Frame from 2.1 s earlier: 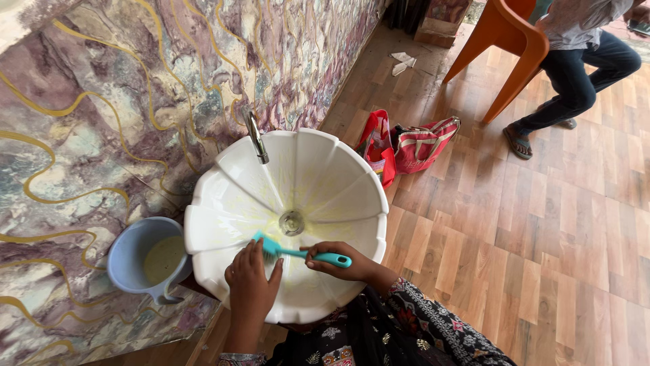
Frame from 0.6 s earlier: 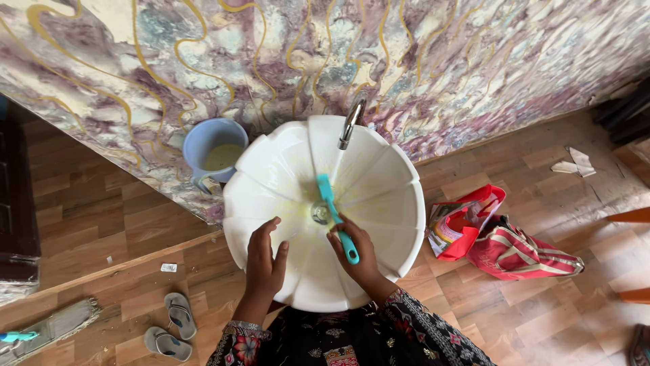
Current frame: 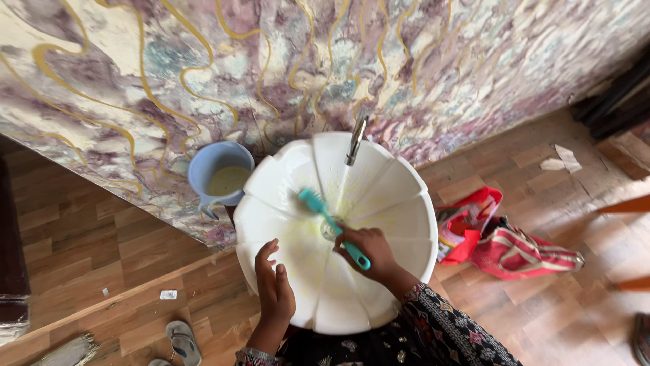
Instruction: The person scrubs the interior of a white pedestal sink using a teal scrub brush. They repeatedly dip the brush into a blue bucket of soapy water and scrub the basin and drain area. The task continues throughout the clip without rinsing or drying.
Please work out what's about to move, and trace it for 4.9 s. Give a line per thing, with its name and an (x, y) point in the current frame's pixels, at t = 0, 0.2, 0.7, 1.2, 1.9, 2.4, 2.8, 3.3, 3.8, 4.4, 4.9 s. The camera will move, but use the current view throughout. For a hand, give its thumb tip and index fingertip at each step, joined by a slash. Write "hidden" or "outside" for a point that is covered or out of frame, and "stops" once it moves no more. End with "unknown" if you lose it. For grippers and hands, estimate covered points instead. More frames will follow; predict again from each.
teal scrub brush: (334, 227) (340, 210) (362, 222) (365, 242) (362, 239) (364, 240) (373, 224) (368, 230) (369, 225) (375, 215) (368, 223)
left hand: (280, 264)/(274, 241) (277, 265)/(267, 244) (304, 256)/(276, 242) (315, 254)/(284, 237) (318, 260)/(289, 237) (324, 272)/(306, 250) (388, 339)/(392, 322) (362, 320)/(364, 308) (291, 296)/(286, 284) (334, 262)/(323, 243) (319, 249)/(304, 233)
right hand: (339, 249)/(341, 244) (342, 230)/(342, 223) (374, 237)/(372, 235) (374, 247)/(375, 244) (369, 254)/(370, 250) (371, 254)/(374, 250) (373, 243)/(379, 238) (374, 251)/(375, 246) (373, 245)/(375, 239) (367, 248)/(375, 237) (367, 261)/(372, 244)

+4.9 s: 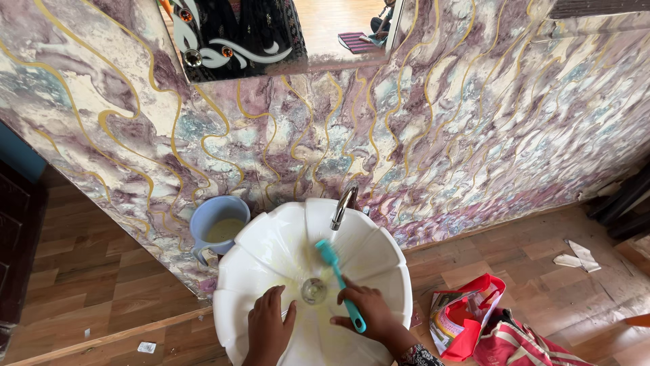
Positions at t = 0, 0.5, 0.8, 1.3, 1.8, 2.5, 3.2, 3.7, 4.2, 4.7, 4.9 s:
teal scrub brush: (341, 285) (341, 297) (347, 286) (349, 285) (343, 296) (341, 293) (335, 320) (337, 302) (346, 286) (343, 295) (336, 311)
right hand: (336, 323)/(343, 307) (340, 329)/(343, 313) (345, 310)/(349, 302) (342, 323)/(349, 307) (339, 329)/(343, 317) (339, 333)/(345, 319) (343, 342)/(345, 326) (340, 335)/(343, 319) (343, 321)/(349, 306) (342, 326)/(348, 316) (341, 333)/(345, 322)

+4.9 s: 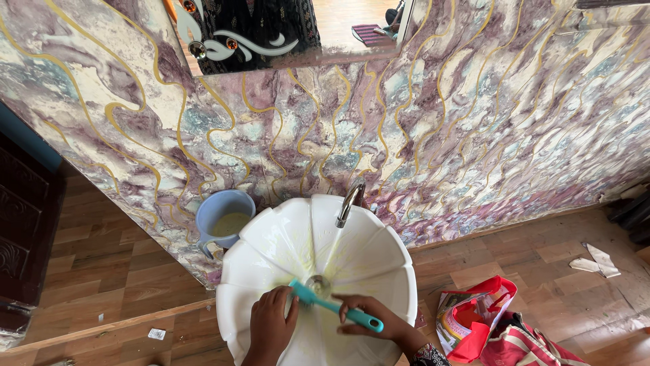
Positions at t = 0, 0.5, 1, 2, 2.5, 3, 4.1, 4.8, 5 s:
teal scrub brush: (336, 308) (339, 301) (346, 290) (340, 295) (338, 314) (337, 314) (338, 316) (347, 282) (336, 315)
right hand: (340, 330)/(345, 320) (341, 326)/(346, 314) (342, 316)/(349, 306) (339, 329)/(344, 317) (342, 339)/(346, 325) (341, 338)/(344, 324) (344, 340)/(348, 328) (346, 310)/(347, 298) (344, 341)/(341, 326)

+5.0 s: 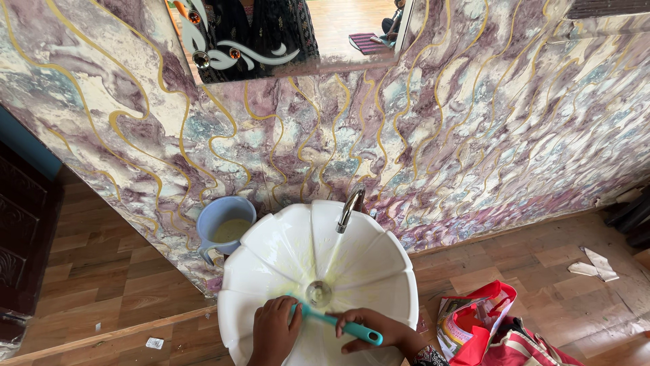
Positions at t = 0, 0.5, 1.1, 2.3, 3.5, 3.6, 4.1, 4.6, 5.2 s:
teal scrub brush: (337, 322) (337, 323) (337, 307) (335, 316) (346, 294) (349, 288) (326, 311) (295, 303) (318, 315)
left hand: (299, 308)/(295, 304) (299, 308)/(295, 304) (299, 307)/(294, 304) (300, 308)/(296, 306) (299, 309)/(295, 307) (300, 309)/(295, 307) (330, 357)/(340, 320) (306, 329)/(304, 308) (318, 332)/(316, 326)
right hand: (345, 348)/(342, 333) (345, 345)/(344, 325) (340, 334)/(342, 316) (345, 344)/(344, 327) (345, 322)/(345, 311) (346, 321)/(347, 308) (346, 333)/(334, 297) (344, 322)/(342, 310) (344, 317)/(342, 308)

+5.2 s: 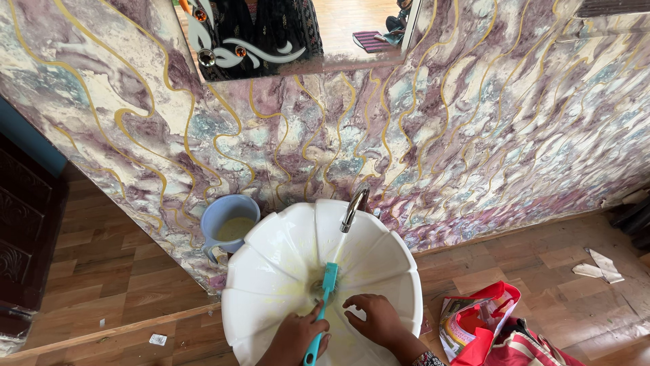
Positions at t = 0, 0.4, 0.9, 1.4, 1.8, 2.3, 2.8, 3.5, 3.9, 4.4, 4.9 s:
teal scrub brush: (322, 313) (325, 320) (308, 310) (290, 299) (313, 329) (311, 336) outside (328, 336) (335, 334) (281, 312) (310, 312)
left hand: (322, 331)/(319, 325) (327, 345)/(319, 340) (324, 330)/(312, 323) (313, 322)/(302, 313) (321, 360)/(309, 347) (318, 350)/(308, 349) outside (342, 353)/(328, 356) (350, 354)/(338, 356) (307, 322)/(296, 329) (331, 329)/(317, 329)
right hand: (348, 316)/(346, 307) (348, 314)/(346, 305) (348, 313)/(347, 306) (350, 298)/(351, 293) (359, 300)/(360, 295) (354, 306)/(354, 303) (356, 317)/(355, 310) (361, 303)/(361, 300) stops

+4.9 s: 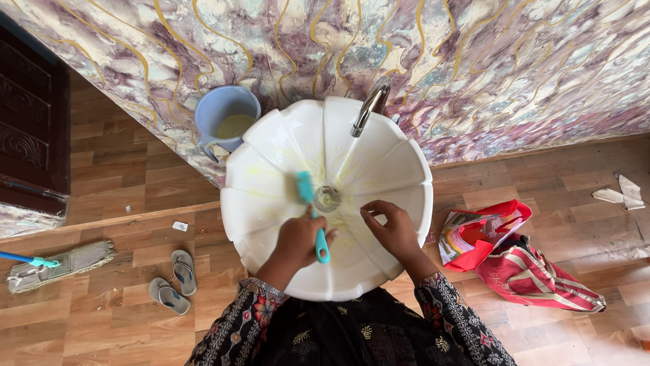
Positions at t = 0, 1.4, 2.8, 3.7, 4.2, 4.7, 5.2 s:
teal scrub brush: (314, 217) (317, 183) (354, 225) (367, 247) (376, 243) (373, 250) (326, 213)
left hand: (334, 233)/(320, 233) (335, 209)/(320, 198) (359, 252)/(348, 246) (375, 274)/(365, 265) (383, 267)/(374, 259) (385, 276)/(373, 267) (341, 225)/(330, 226)
right hand: (363, 213)/(365, 208) (361, 218)/(361, 214) (385, 199)/(385, 196) (414, 190)/(411, 192) stops

